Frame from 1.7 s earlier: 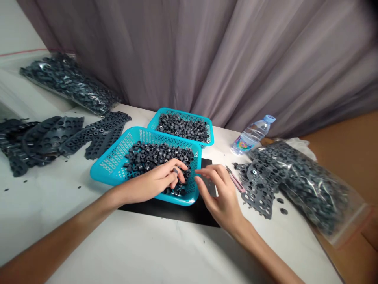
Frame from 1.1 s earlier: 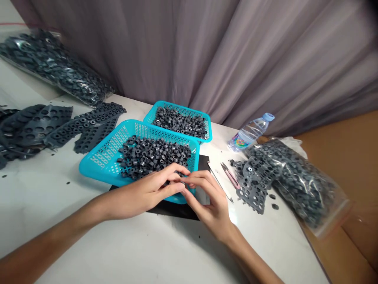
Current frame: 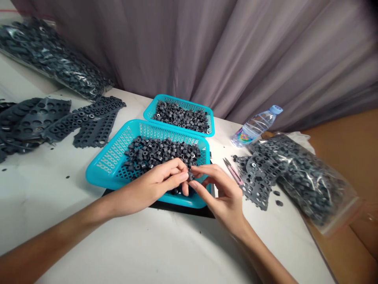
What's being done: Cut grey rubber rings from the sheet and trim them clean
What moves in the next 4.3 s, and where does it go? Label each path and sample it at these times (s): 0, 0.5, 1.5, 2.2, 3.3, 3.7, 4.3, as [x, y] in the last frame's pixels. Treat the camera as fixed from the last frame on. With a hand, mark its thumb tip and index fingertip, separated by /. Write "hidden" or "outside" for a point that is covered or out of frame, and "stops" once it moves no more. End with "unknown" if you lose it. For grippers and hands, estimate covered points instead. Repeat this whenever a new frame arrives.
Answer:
small grey rubber ring: [191, 175] [191, 178] [190, 179] [190, 178] [180, 183] [180, 182] [190, 176]
left hand: [191, 171]/[187, 184] [189, 171]/[189, 183] [192, 181]/[190, 176] [191, 179]/[190, 176] [182, 189]/[200, 166] [183, 190]/[200, 167] [193, 178]/[199, 170]
right hand: [193, 183]/[192, 169] [191, 185]/[191, 176] [195, 183]/[195, 178] [195, 185]/[193, 178] [187, 189]/[182, 179] [189, 187]/[182, 181] [195, 175]/[191, 179]

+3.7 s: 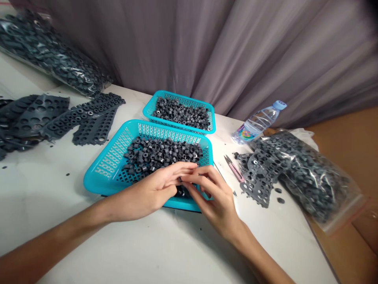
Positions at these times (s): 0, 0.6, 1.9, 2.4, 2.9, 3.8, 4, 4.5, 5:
small grey rubber ring: [180, 180] [190, 173] hidden hidden hidden hidden hidden hidden hidden
left hand: [183, 187]/[200, 164] [193, 175]/[200, 168] [168, 146]/[171, 158] [130, 116]/[133, 119] [136, 120]/[138, 122] [132, 177]/[138, 179] [94, 207]/[114, 209] [135, 128]/[138, 138] [126, 139]/[130, 156]
right hand: [189, 184]/[182, 179] [195, 172]/[192, 177] [202, 168]/[200, 178] [200, 172]/[202, 185] [198, 173]/[202, 186] [196, 174]/[198, 186] stops

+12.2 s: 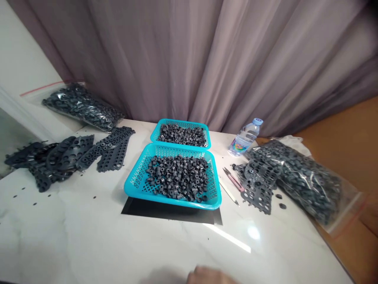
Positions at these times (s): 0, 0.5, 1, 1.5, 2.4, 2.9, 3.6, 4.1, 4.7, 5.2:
right hand: outside [214, 177]/[211, 172] [219, 172]/[216, 165] [225, 173]/[220, 171] [222, 178]/[219, 173] [219, 175]/[217, 172] [214, 174]/[214, 172] stops

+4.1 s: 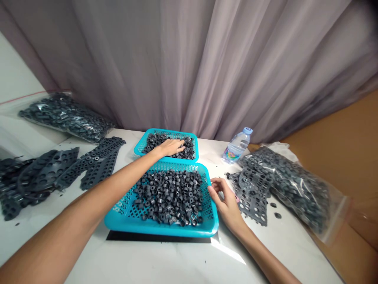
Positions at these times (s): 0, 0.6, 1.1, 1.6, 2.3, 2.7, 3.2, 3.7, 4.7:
handful of grey rubber rings: hidden hidden [177, 136] [172, 139] [162, 146] [153, 164] [173, 181] [170, 182] [170, 172]
left hand: [183, 149]/[184, 144] [180, 139]/[179, 135] [182, 140]/[181, 135] unknown
right hand: [209, 186]/[209, 185] [209, 186]/[210, 181] [210, 185]/[210, 182] [211, 185]/[209, 183] [211, 186]/[211, 182] [210, 184]/[210, 181] [175, 173]/[176, 171] [176, 182]/[175, 181] [180, 177]/[178, 171]

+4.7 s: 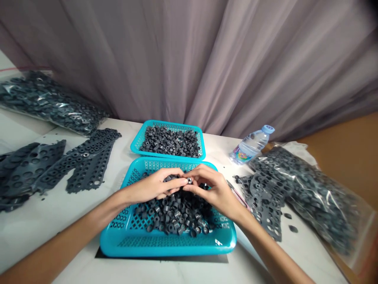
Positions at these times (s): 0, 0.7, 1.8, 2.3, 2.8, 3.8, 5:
handful of grey rubber rings: [172, 180] [171, 181] [172, 187] [174, 190] [173, 188] [171, 185] hidden
left hand: [190, 180]/[184, 187] [189, 179]/[185, 185] [192, 184]/[186, 196] [194, 187]/[189, 198] [191, 181]/[189, 192] [187, 178]/[180, 186] [186, 177]/[175, 186]
right hand: [185, 188]/[182, 179] [187, 188]/[184, 177] [188, 190]/[193, 192] [187, 199]/[199, 194] [192, 189]/[189, 179] [195, 179]/[199, 190] [190, 177]/[192, 180]

